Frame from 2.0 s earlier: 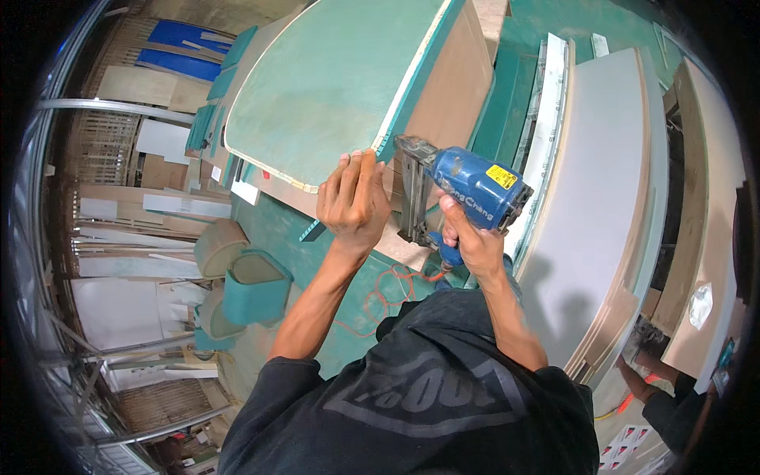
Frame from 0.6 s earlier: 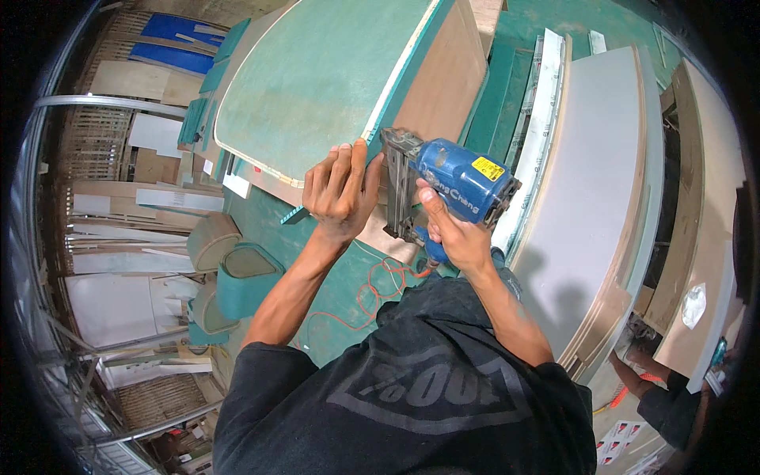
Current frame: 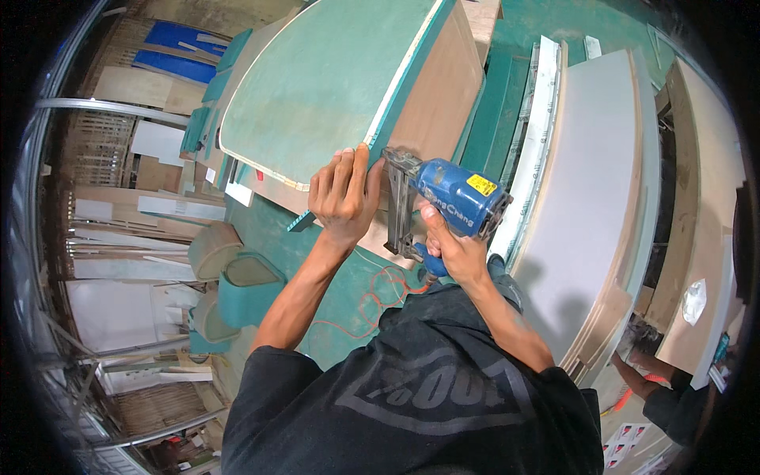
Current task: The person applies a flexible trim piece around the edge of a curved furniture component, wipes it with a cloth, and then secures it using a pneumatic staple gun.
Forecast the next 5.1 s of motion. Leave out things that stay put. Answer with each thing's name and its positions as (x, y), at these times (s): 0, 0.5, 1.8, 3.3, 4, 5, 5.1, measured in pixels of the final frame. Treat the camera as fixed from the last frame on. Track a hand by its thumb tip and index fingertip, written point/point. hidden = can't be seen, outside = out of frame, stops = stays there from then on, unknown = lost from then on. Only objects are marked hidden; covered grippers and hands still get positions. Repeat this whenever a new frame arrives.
blue pneumatic staple gun: (437, 192) (444, 197) (461, 196) (568, 214) (533, 222) (516, 201) (516, 204)
green notched flexible trim strip: (389, 116) (385, 120) (379, 133) (366, 166) (382, 133) (369, 164) (369, 164)
left hand: (373, 162)/(362, 145) (367, 166)/(360, 156) (356, 182)/(345, 167) (301, 242)/(289, 222) (362, 193)/(350, 168) (437, 277)/(439, 238) (436, 278)/(438, 240)
right hand: (425, 210)/(426, 220) (430, 213)/(428, 217) (449, 211)/(442, 209) (553, 212)/(555, 220) (511, 235)/(512, 226) (536, 199)/(505, 198) (535, 201)/(504, 200)

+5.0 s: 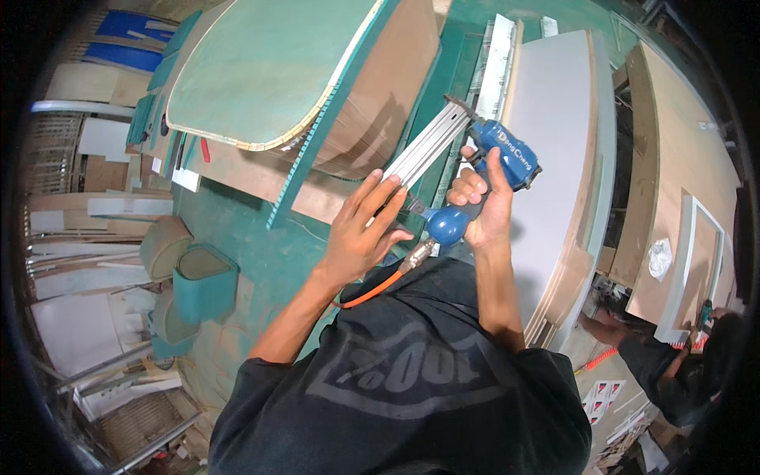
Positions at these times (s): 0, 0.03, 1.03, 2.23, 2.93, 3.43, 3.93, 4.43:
blue pneumatic staple gun: (481, 152) (481, 155) (486, 180) (418, 154) (401, 145) (404, 143) (406, 153) (408, 159)
green notched flexible trim strip: (325, 121) (325, 121) (325, 121) (344, 78) (344, 81) (347, 82) (341, 82) (339, 94)
left hand: (403, 236)/(404, 191) (401, 237)/(403, 195) (393, 245)/(367, 212) (328, 127)/(315, 102) (325, 125)/(317, 104) (326, 125)/(319, 105) (326, 126)/(316, 105) (316, 127)/(310, 116)
right hand: (501, 150)/(469, 150) (500, 153)/(468, 153) (498, 181)/(467, 176) (403, 171)/(399, 165) (384, 161)/(383, 160) (386, 159)/(380, 157) (394, 168)/(389, 163) (388, 181)/(394, 184)

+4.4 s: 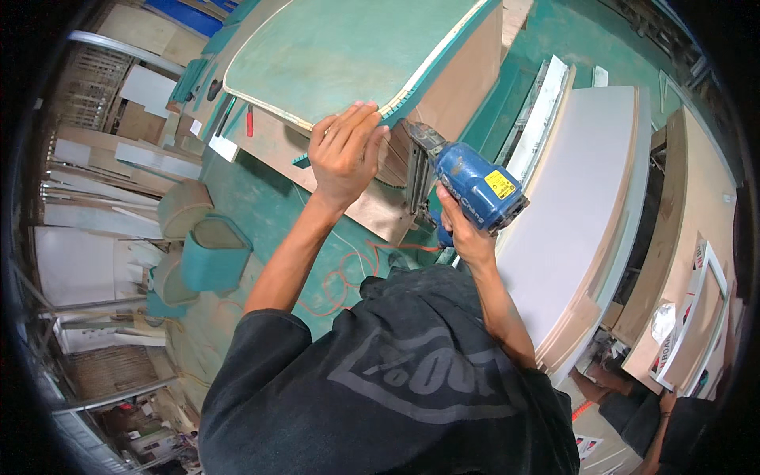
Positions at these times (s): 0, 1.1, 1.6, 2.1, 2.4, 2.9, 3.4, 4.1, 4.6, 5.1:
blue pneumatic staple gun: (458, 178) (456, 185) (439, 184) (434, 190) (430, 193) (435, 205) (417, 197) stops
left hand: (380, 127)/(378, 115) (366, 133)/(361, 121) (368, 135)/(364, 126) (371, 134)/(362, 123) (369, 136)/(362, 127) (364, 134)/(359, 125) (356, 137)/(354, 131) (363, 139)/(354, 131) (374, 142)/(356, 129) (373, 138)/(356, 128)
right hand: (436, 194)/(440, 198) (438, 197)/(436, 189) (419, 192)/(420, 186) (412, 197)/(409, 186) (409, 199)/(407, 188) (411, 210)/(410, 200) (396, 204)/(398, 193) (395, 206)/(395, 193) stops

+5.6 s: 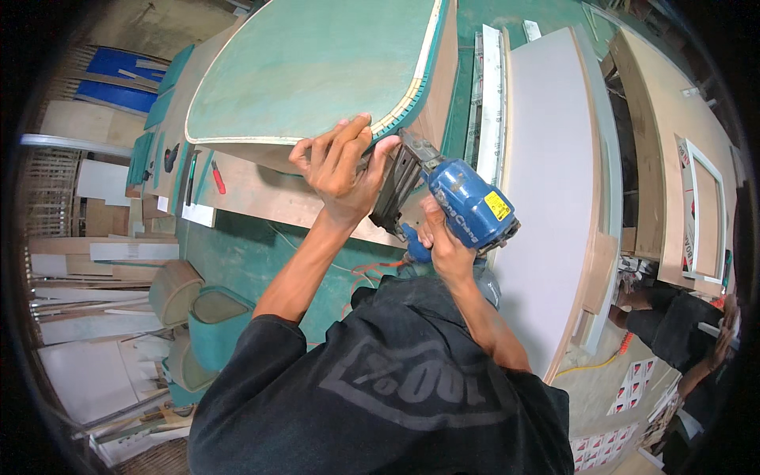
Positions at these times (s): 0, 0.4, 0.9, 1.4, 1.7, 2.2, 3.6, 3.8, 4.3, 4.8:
blue pneumatic staple gun: (451, 194) (449, 195) (444, 200) (439, 197) (443, 200) (439, 200) (437, 204) (432, 190) (437, 226) (426, 211)
left hand: (392, 142)/(371, 135) (382, 137)/(370, 128) (370, 140)/(368, 132) (371, 141)/(367, 134) (369, 141)/(366, 135) (371, 141)/(367, 136) (382, 139)/(368, 135) (378, 132)/(365, 128) (362, 143)/(358, 134) (348, 150)/(343, 140)
right hand: (426, 204)/(424, 203) (433, 208)/(430, 205) (423, 208)/(427, 208) (421, 205)/(416, 190) (424, 205)/(417, 191) (422, 207)/(414, 195) (412, 210)/(408, 209) (408, 200)/(410, 199) (420, 237)/(416, 224) (397, 228)/(402, 234)

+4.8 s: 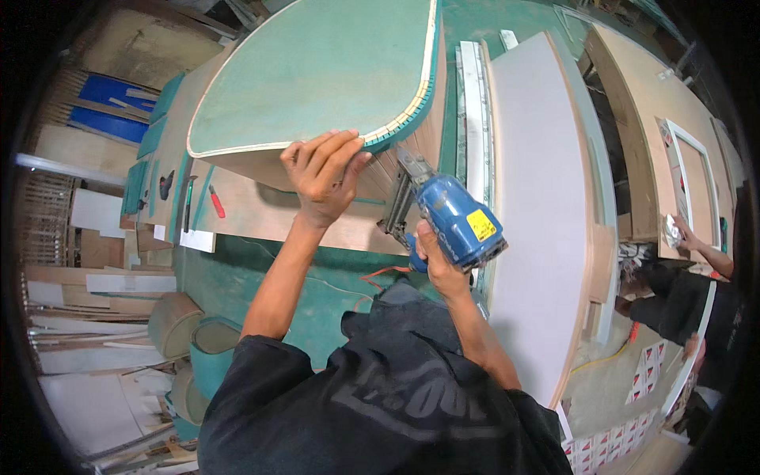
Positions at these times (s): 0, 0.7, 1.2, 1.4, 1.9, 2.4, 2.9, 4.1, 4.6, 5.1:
blue pneumatic staple gun: (442, 208) (428, 212) (431, 214) (429, 217) (428, 217) (424, 218) (414, 233) (417, 227) (411, 234) (410, 220)
right hand: (415, 226)/(420, 233) (407, 218)/(408, 218) (414, 221)/(411, 200) (409, 223)/(409, 204) (405, 222)/(403, 204) (403, 221)/(398, 209) (396, 237)/(392, 226) (391, 222)/(389, 217) (395, 233)/(395, 219) (388, 219)/(394, 207)

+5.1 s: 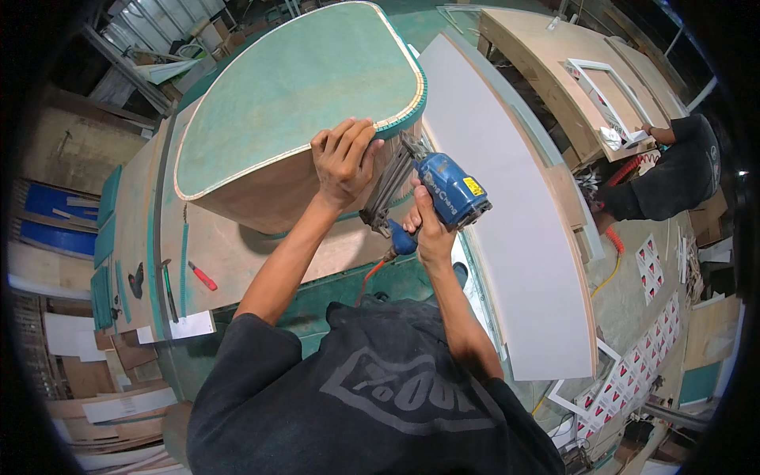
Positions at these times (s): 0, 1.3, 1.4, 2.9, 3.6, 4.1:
blue pneumatic staple gun: (436, 184) (428, 193) (428, 193) (425, 198) (417, 200) (419, 207)
right hand: (420, 189)/(415, 183) (405, 196)/(404, 190) (405, 195)/(404, 192) (399, 208)/(406, 207) (388, 215)/(392, 206) (389, 230)/(386, 210)

